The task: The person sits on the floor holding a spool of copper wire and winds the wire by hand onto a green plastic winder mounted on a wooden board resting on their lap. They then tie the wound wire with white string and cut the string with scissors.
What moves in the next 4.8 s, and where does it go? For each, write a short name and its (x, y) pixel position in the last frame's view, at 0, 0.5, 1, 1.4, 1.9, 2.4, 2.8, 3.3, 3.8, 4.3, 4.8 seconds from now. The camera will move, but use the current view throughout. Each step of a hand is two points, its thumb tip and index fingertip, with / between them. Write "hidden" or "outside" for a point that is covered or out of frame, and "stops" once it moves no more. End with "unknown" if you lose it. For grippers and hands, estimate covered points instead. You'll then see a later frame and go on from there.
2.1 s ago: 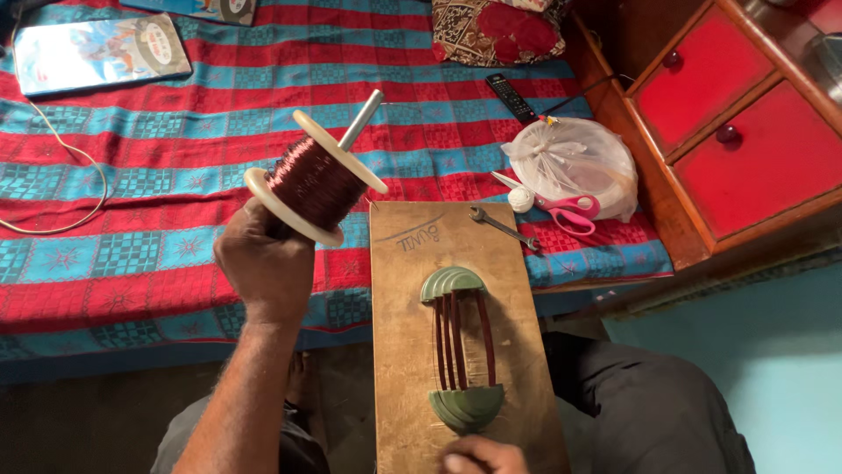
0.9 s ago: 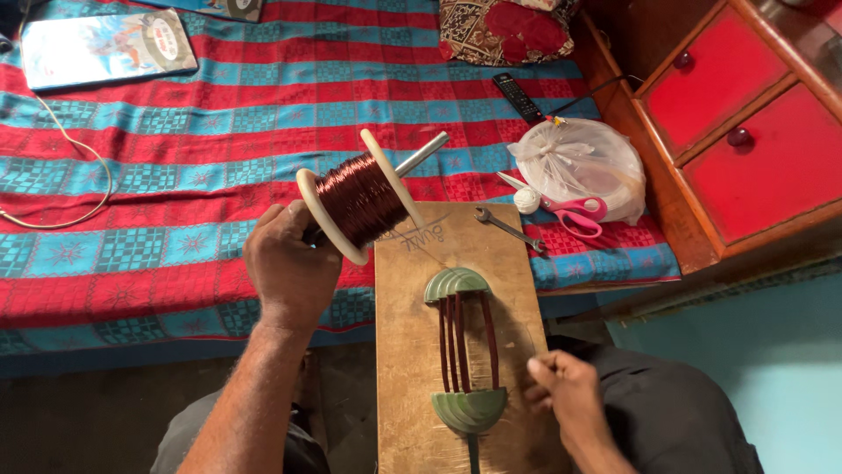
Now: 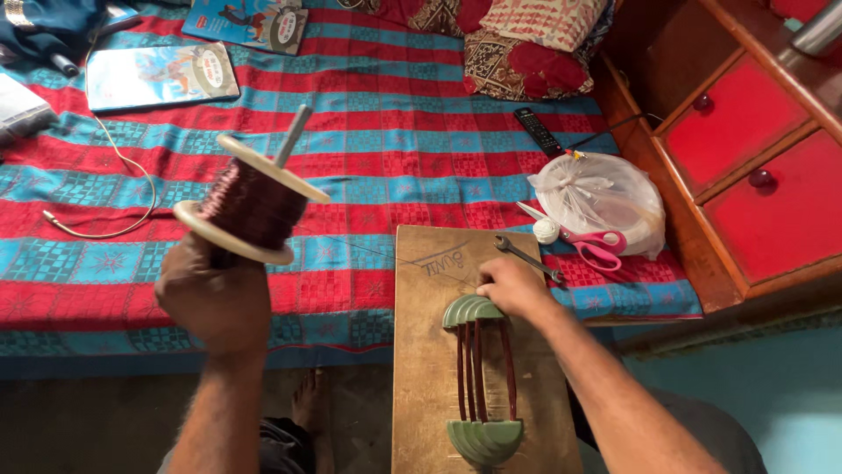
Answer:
spool of copper wire on a metal rod: (254, 204) (231, 209) (287, 219) (261, 206) (221, 207) (199, 215) (248, 210) (245, 205) (249, 205) (245, 202) (197, 206)
left hand: (258, 219)/(232, 234) (231, 228)/(210, 240) (275, 231)/(253, 240) (267, 222)/(233, 212) (233, 223)/(196, 212) (208, 230)/(180, 228) (253, 227)/(232, 222) (246, 217)/(232, 215) (255, 219)/(238, 210) (250, 215)/(238, 216) (214, 226)/(194, 219)
right hand: (480, 290)/(484, 285) (429, 355)/(427, 356) (447, 473)/(445, 462) (579, 396)/(576, 407) (493, 285)/(496, 289) (435, 421)/(426, 416) (541, 452)/(541, 457) (554, 338)/(544, 340) (533, 288)/(535, 294) (485, 267)/(490, 276) (421, 353)/(415, 350)

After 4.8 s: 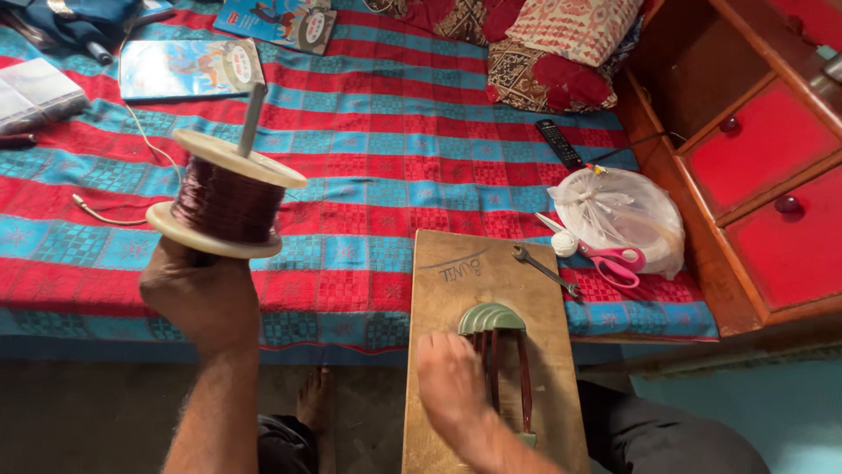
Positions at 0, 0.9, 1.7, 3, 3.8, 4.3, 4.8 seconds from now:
spool of copper wire on a metal rod: (228, 199) (277, 198) (242, 197) (408, 243) (406, 256) (403, 255) (393, 248)
left hand: (242, 219)/(224, 211) (284, 217)/(264, 216) (256, 216)/(232, 204) (395, 266)/(382, 237) (388, 274)/(377, 252) (385, 271)/(370, 257) (375, 269)/(367, 245)
right hand: (431, 358)/(426, 355) (574, 441)/(569, 437) (459, 341)/(457, 342) (516, 308)/(519, 316) (439, 421)/(436, 420) outside outside

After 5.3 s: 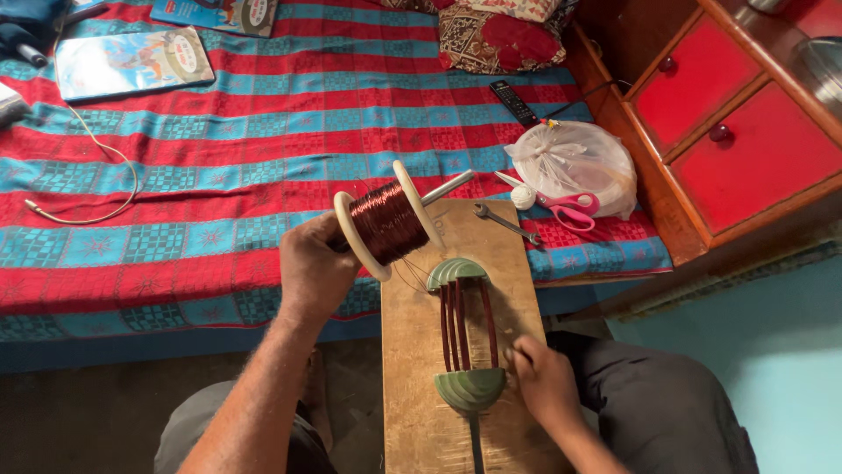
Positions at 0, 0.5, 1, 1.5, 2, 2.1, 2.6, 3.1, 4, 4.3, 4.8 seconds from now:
spool of copper wire on a metal rod: (388, 222) (364, 212) (354, 208) (364, 212) (260, 194) (230, 191) (227, 186) (262, 178) (264, 179) (287, 185) (275, 182)
left hand: (377, 239)/(369, 222) (349, 226)/(342, 209) (342, 226)/(334, 212) (354, 228)/(346, 208) (253, 209)/(235, 192) (221, 201)/(213, 201) (228, 203)/(213, 197) (261, 193)/(247, 182) (264, 194)/(249, 185) (289, 203)/(269, 189) (285, 201)/(255, 177)
right hand: (513, 349)/(515, 359) (494, 330)/(502, 340) (494, 333)/(502, 339) (514, 380)/(524, 377) (389, 439)/(369, 424) (378, 431)/(351, 412) (415, 303)/(411, 299) (435, 289)/(435, 288) (457, 247)/(465, 242) (450, 240)/(460, 246) (416, 382)/(415, 375)

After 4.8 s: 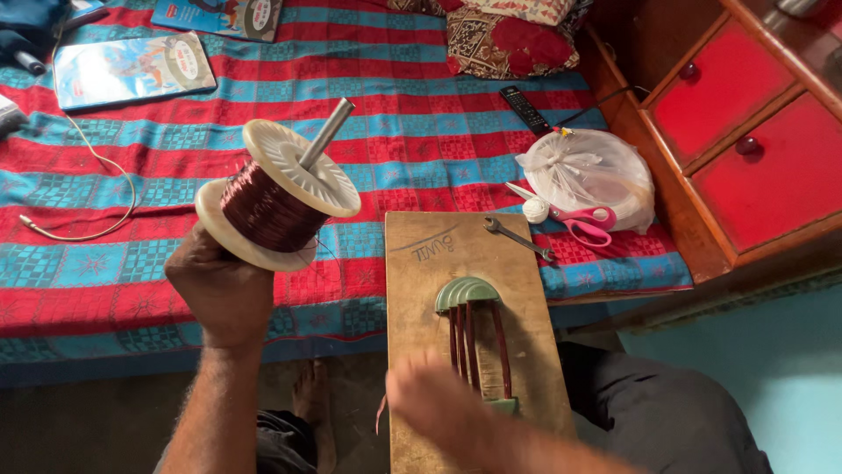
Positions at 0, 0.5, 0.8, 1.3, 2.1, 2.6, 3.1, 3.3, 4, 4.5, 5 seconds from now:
spool of copper wire on a metal rod: (276, 201) (383, 246) (454, 264) (422, 249) (391, 261) (400, 257) (393, 264) (368, 255) (161, 214) (183, 208) (221, 207)
left hand: (286, 222)/(254, 197) (363, 263)/(354, 245) (427, 283)/(424, 263) (392, 272)/(382, 267) (371, 280)/(355, 269) (373, 276)/(363, 268) (361, 281)/(352, 267) (360, 273)/(349, 240) (180, 235)/(151, 247) (198, 228)/(172, 221) (228, 223)/(204, 211)
right hand: (423, 403)/(422, 395) (462, 465)/(463, 462) (532, 407)/(526, 400) (513, 376)/(517, 375) (460, 394)/(463, 374) (416, 362)/(423, 343) (463, 191)/(474, 196) (470, 182)/(474, 191) (391, 240)/(392, 224) (487, 367)/(482, 325) (532, 321)/(538, 328)

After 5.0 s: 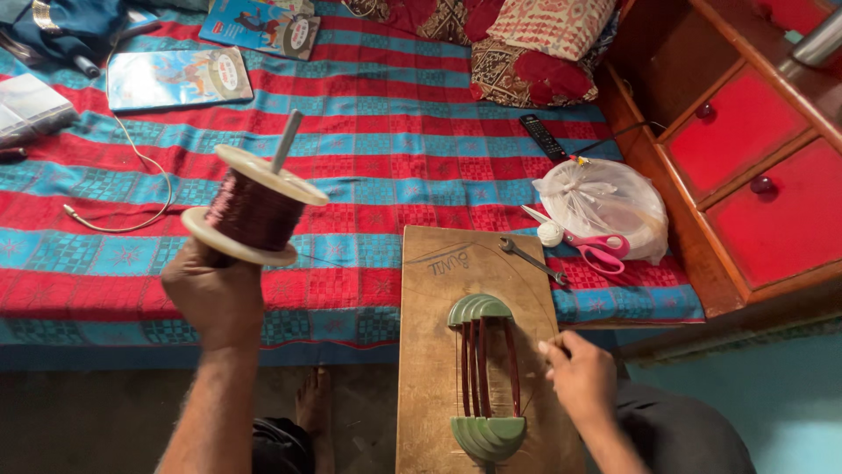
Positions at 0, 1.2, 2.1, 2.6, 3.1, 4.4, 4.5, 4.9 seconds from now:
spool of copper wire on a metal rod: (255, 209) (331, 235) (260, 206) (332, 230) (325, 220) (269, 209) (256, 207) (320, 217)
left hand: (260, 225)/(239, 212) (309, 253)/(297, 222) (265, 221)/(239, 218) (317, 250)/(298, 234) (324, 241)/(295, 224) (272, 222)/(244, 227) (264, 222)/(236, 229) (312, 237)/(288, 227)
right hand: (541, 344)/(547, 351) (492, 442)/(496, 441) (456, 285)/(460, 279) (445, 459)/(454, 458) (498, 290)/(505, 301) (440, 309)/(440, 310) (425, 381)/(426, 379) (533, 428)/(544, 439)

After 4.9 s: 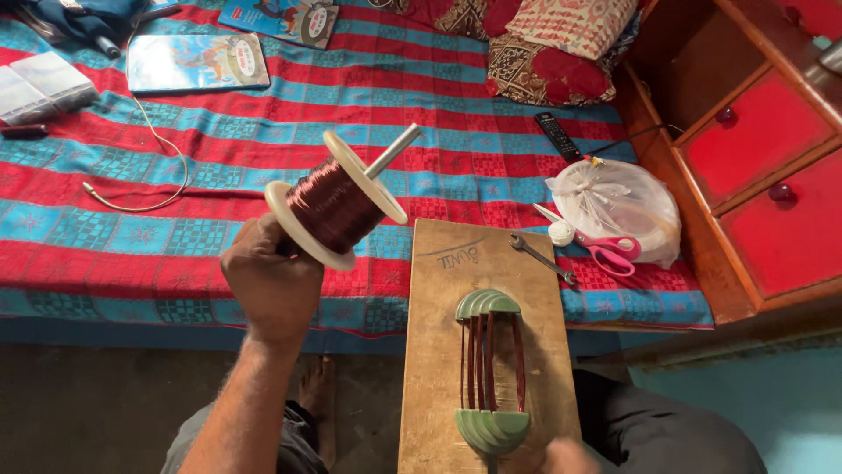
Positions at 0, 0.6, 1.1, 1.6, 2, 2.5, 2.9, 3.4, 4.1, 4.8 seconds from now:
spool of copper wire on a metal rod: (334, 204) (267, 191) (338, 205) (289, 190) (400, 249) (407, 236) (397, 236) (398, 236) (381, 233) (376, 224)
left hand: (325, 224)/(303, 213) (270, 211)/(246, 210) (330, 226)/(308, 214) (291, 205)/(267, 213) (378, 261)/(367, 244) (387, 252)/(370, 241) (367, 248)/(359, 237) (383, 254)/(373, 224) (362, 250)/(348, 223) (367, 243)/(351, 209)
right hand: (533, 426)/(543, 437) (434, 364)/(436, 363) (556, 404)/(561, 412) (438, 342)/(438, 343) (498, 438)/(503, 437) (483, 285)/(492, 278) (442, 403)/(441, 399) (539, 402)/(552, 401) (440, 424)/(442, 420) (475, 281)/(487, 277)

